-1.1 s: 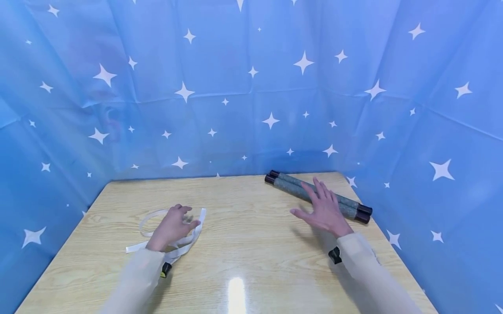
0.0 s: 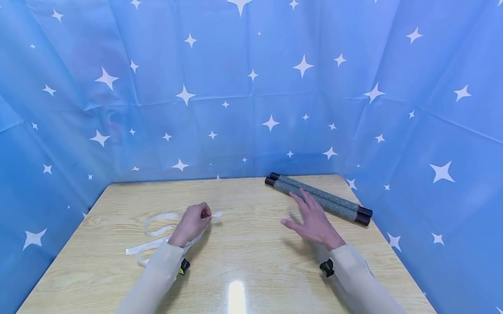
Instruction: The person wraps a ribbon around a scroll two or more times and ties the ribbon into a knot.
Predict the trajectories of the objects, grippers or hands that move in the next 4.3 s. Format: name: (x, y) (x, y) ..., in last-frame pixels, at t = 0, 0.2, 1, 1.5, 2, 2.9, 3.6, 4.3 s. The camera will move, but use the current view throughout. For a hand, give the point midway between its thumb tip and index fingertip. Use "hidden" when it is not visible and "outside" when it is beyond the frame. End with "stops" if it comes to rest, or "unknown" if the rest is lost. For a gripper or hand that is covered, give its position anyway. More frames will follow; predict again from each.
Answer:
white satin ribbon: (158, 241) (160, 241) (170, 241) (169, 242) (170, 240) (219, 238) (223, 232) (225, 233)
left hand: (217, 218) (223, 218) (253, 236) (257, 240) (244, 242) (211, 248) (184, 244) (154, 243)
right hand: (293, 207) (288, 209) (259, 239) (260, 242) (274, 231) (309, 215) (337, 214) (354, 221)

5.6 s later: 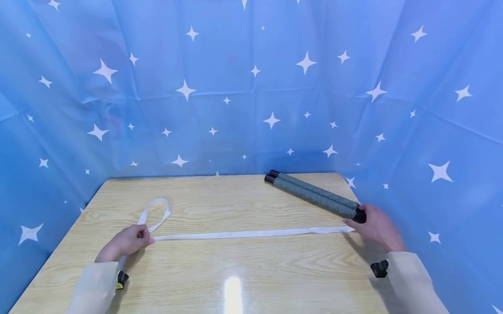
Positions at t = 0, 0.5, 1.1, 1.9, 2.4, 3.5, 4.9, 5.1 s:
green scroll with dark end caps: (315, 194) (315, 194) (315, 194) (315, 195) (317, 192) (293, 201) (240, 233) (240, 233)
right hand: (358, 215) (331, 194) (313, 190) (308, 191) (311, 187) (291, 192) (237, 221) (236, 222)

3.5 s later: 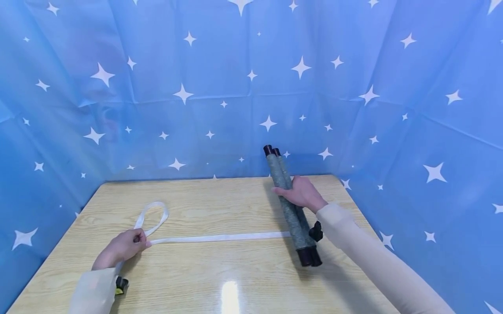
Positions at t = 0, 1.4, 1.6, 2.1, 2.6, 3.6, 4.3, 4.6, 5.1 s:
green scroll with dark end caps: (290, 202) (238, 235) stops
right hand: (288, 193) (234, 223) (234, 224) (234, 224) (234, 225) (264, 216) (273, 234) (274, 239) (282, 227)

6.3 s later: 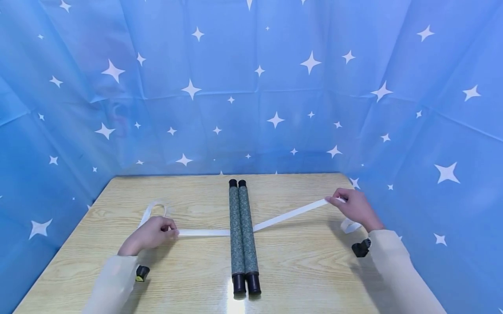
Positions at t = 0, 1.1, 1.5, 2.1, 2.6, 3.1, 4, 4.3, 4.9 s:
white satin ribbon: (223, 233) (224, 232) (225, 231) (225, 231) (225, 232) (225, 230) (257, 228) stops
left hand: (183, 233) (133, 232) (150, 224) (181, 238) (185, 237) (189, 223) (202, 197) (213, 194) (238, 199)
right hand: (337, 202) (366, 209) (352, 208) (336, 220) (333, 220) (329, 213) (311, 189) (297, 185) (268, 187)

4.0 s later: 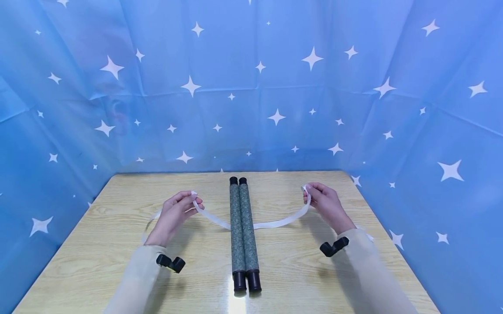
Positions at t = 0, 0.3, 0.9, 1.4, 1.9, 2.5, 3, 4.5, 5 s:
white satin ribbon: (258, 226) (258, 226) (258, 226) (247, 198) (247, 202) (245, 201) (244, 198) (247, 215) (248, 219)
left hand: (202, 195) (213, 192) (238, 197) (251, 201) (252, 199) (247, 198) stops
right hand: (312, 187) (298, 183) (268, 185) (255, 195) (255, 197) (256, 197) (262, 188) (275, 219) (257, 201)

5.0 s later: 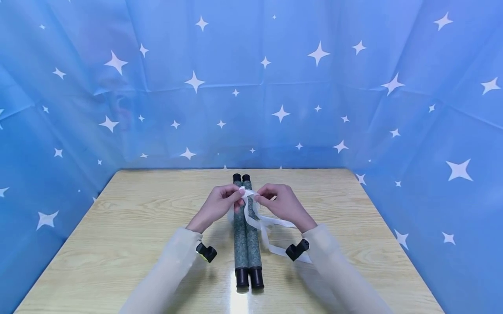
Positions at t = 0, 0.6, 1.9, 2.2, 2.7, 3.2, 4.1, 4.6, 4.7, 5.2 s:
white satin ribbon: (251, 216) (250, 220) (254, 214) (255, 201) (257, 199) (258, 204) (254, 209) (245, 218) stops
left hand: (251, 194) (253, 191) (251, 191) (249, 191) (244, 189) (224, 181) (179, 194) (160, 202) (157, 203) (156, 208)
right hand: (261, 198) (253, 209) (258, 197) (261, 197) (272, 198) (291, 190) (312, 199) (321, 205) (321, 206) (321, 211)

